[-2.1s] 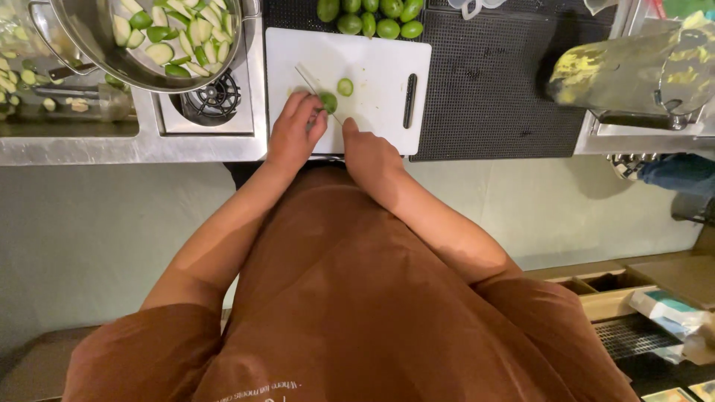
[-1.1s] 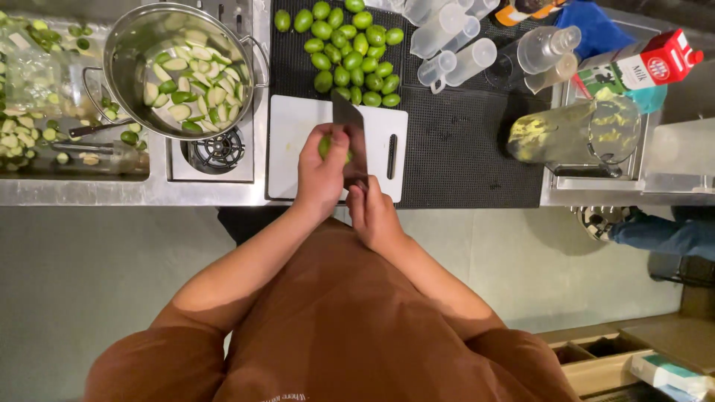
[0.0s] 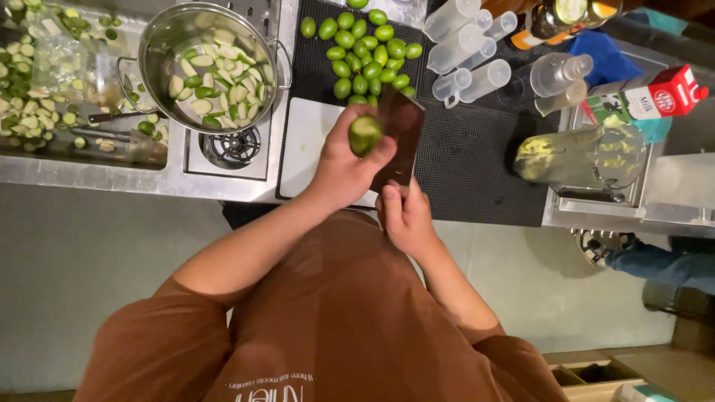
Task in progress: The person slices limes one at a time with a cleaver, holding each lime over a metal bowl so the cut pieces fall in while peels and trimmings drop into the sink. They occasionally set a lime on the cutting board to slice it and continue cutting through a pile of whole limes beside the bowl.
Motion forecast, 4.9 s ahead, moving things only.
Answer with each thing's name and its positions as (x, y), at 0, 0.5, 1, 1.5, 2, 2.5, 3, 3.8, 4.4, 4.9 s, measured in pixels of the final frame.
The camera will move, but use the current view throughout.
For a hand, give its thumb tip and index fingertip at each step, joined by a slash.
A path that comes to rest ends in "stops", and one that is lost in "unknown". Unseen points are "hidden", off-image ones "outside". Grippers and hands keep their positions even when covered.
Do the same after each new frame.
steel cleaver: (400, 143) (325, 112) (281, 34) (21, 45) (44, 25) outside (158, 28) (130, 45) (140, 33) (182, 32)
green lime being cut: (364, 134) (292, 102) (101, 35) (80, 40) (45, 25) (83, 42) (136, 67) (163, 65) (160, 64) (175, 77)
left hand: (395, 152)/(385, 132) (319, 105)/(305, 89) (62, 3)/(111, 9) (39, 22)/(90, 24) outside/(79, 14) (86, 43)/(98, 16) (158, 63)/(183, 55) (117, 29)/(186, 58) (125, 28)/(176, 54) (153, 45)/(201, 54)
right hand: (387, 187)/(386, 187) (329, 162)/(325, 160) (309, 103)/(292, 141) (86, 120)/(91, 42) (82, 105)/(101, 42) (127, 70)/(129, 61) (169, 99)/(170, 80) (147, 102)/(165, 64) (151, 103)/(166, 71) (207, 84)/(175, 98)

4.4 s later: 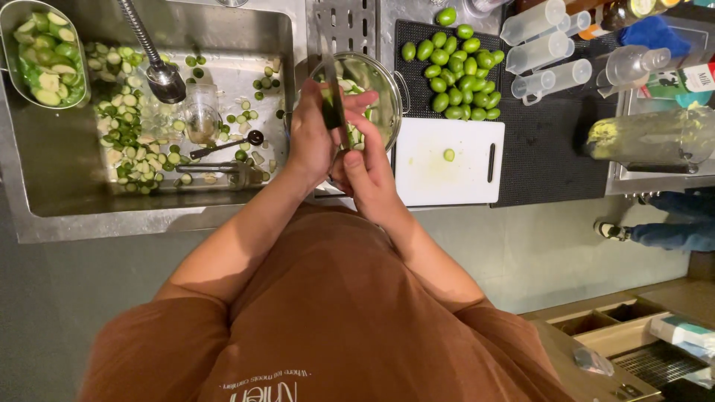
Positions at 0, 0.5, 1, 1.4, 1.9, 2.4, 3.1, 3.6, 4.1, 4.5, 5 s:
steel cleaver: (334, 89) (358, 81) (318, 104) (312, 104) (372, 85) (355, 92) (317, 113) (318, 118) (326, 99) (337, 87) (323, 90)
green lime being cut: (330, 109) (324, 113) (324, 95) (335, 104) (334, 116) (322, 102) (329, 106) (338, 108) (335, 111) (309, 110) (307, 123)
left hand: (304, 80)/(341, 98) (306, 86)/(347, 90) (303, 80)/(330, 100) (341, 105)/(352, 106) (316, 90)/(345, 99) (309, 79)/(316, 78) (307, 85)/(343, 86) (321, 99)/(349, 89) (307, 96)/(342, 85) (322, 128)/(319, 100) (328, 146)/(306, 105)
right hand: (352, 154)/(344, 118) (381, 127)/(345, 140) (351, 157)/(351, 113) (340, 163)/(346, 117) (397, 124)/(366, 161) (377, 144)/(363, 108) (346, 164)/(351, 108) (342, 171)/(359, 108) (353, 160)/(354, 106) (367, 159)/(341, 113) (356, 162)/(333, 116)

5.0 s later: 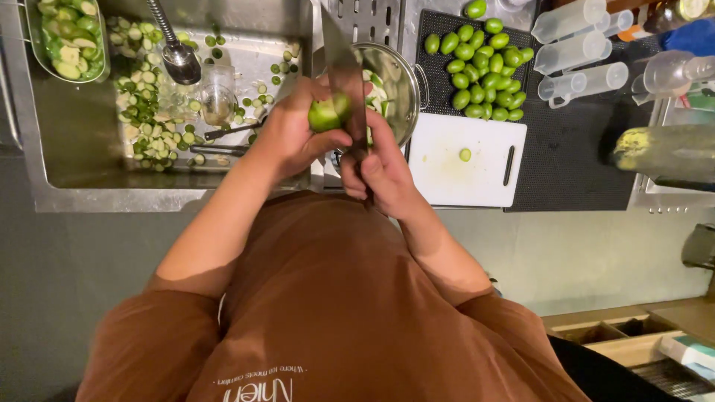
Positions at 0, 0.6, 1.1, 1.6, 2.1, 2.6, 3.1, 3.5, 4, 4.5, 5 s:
steel cleaver: (346, 80) (352, 80) (347, 79) (374, 73) (414, 74) (434, 76) (430, 84) (370, 85) (351, 104) (375, 99) (378, 112)
green lime being cut: (326, 114) (322, 113) (323, 116) (344, 111) (349, 99) (354, 106) (355, 112) (356, 96) (364, 104) (358, 101) (345, 112)
left hand: (346, 140)/(327, 95) (336, 131)/(330, 106) (339, 122)/(377, 106) (328, 85)/(369, 81) (338, 81)/(348, 74) (359, 103)/(362, 91) (357, 91)/(354, 80) (344, 93)/(357, 75) (353, 109)/(367, 90) (355, 111)/(363, 79) (351, 132)/(376, 105)
right hand: (375, 158)/(354, 108) (382, 147)/(350, 108) (354, 144)/(355, 109) (369, 137)/(362, 114) (387, 125)/(396, 101) (395, 128)/(405, 110) (397, 130)/(401, 111) (395, 146)/(382, 112) (373, 170)/(384, 111) (385, 160)/(380, 119) (388, 180)/(372, 124)

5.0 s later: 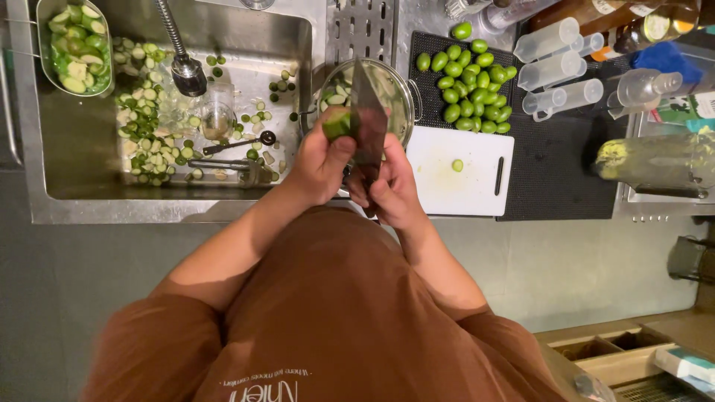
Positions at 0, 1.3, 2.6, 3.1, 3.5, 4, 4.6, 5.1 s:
steel cleaver: (369, 123) (355, 82) (413, 82) (402, 80) (420, 76) (363, 73) (218, 72) (256, 95)
green lime being cut: (338, 123) (335, 102) (369, 128) (350, 123) (337, 134) (304, 143) (228, 176) (235, 151)
pale lime core piece: hidden hidden hidden (368, 111) (356, 113) (312, 114) (225, 132) (227, 103)
left hand: (344, 141)/(367, 117) (346, 85)/(367, 79) (371, 119)/(376, 116) (367, 123)/(369, 97) (353, 114)/(348, 116) (295, 101)/(310, 97) (206, 147)/(211, 129) (218, 119)/(218, 105)
right hand: (380, 184)/(364, 135) (347, 143)/(342, 132) (380, 126)/(400, 105) (379, 116)/(389, 105) (402, 123)/(399, 133) (362, 142)/(373, 103) (273, 138)/(263, 98) (309, 149)/(293, 116)

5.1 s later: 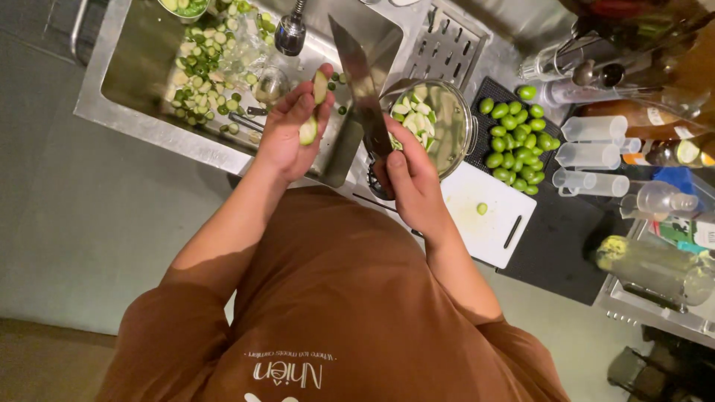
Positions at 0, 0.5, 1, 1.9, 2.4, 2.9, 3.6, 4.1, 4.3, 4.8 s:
steel cleaver: (363, 92) (370, 109) (347, 134) (374, 122) (366, 132) (349, 135) (323, 134) (339, 110) (325, 100) (322, 63)
green lime being cut: (307, 132) (317, 131) (330, 132) (356, 135) hidden hidden hidden hidden (321, 135) (300, 144)
pale lime core piece: (320, 87) (329, 94) (366, 126) (386, 141) (388, 142) (382, 148) (380, 140) (389, 147) (377, 142) hidden
left hand: (306, 98)/(310, 86) (328, 105)/(322, 73) (362, 135)/(371, 111) (380, 146)/(390, 120) (381, 145)/(387, 124) (370, 146)/(378, 130) (358, 130)/(364, 120) (367, 134)/(372, 122) (349, 138)/(352, 129) (322, 136)/(320, 137)
right hand: (391, 156)/(383, 122) (398, 169)/(398, 132) (379, 191)/(392, 130) (389, 186)/(399, 137) (392, 190)/(396, 140) (384, 196)/(386, 141) (360, 186)/(387, 131) (369, 169)/(385, 131) (360, 164)/(370, 130) (355, 132)/(369, 73)

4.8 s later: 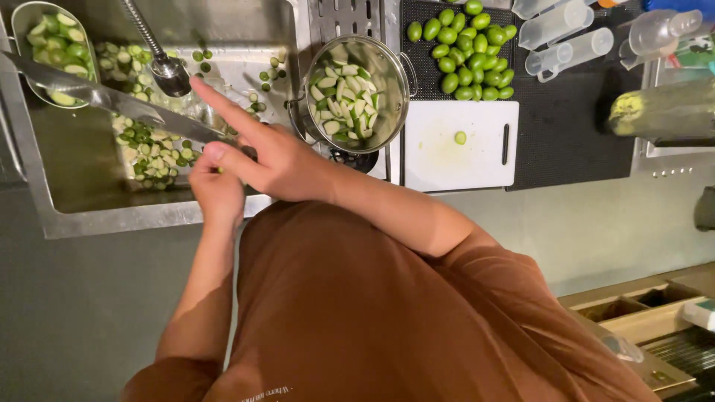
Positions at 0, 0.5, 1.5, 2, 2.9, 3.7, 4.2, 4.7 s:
steel cleaver: (128, 106) (351, 78) (251, 148) (207, 169) (212, 110) (219, 144) (226, 139) (236, 124)
green lime being cut: (220, 169) (300, 112) (280, 133) (252, 133) (208, 162) (230, 144) (228, 143) (216, 152)
left hand: (236, 149)/(236, 151) (290, 102)/(287, 76) (280, 147)/(274, 114) (248, 159)/(233, 136) (195, 163)/(199, 139) (175, 137)/(243, 138) (209, 144)/(245, 145) (216, 170)/(250, 121)
right hand: (217, 155)/(199, 82) (371, 142)/(357, 102) (304, 192)/(298, 134) (269, 200)/(253, 134) (268, 163)/(240, 155) (272, 200)/(245, 142) (276, 198)/(255, 146) (286, 186)/(249, 143)

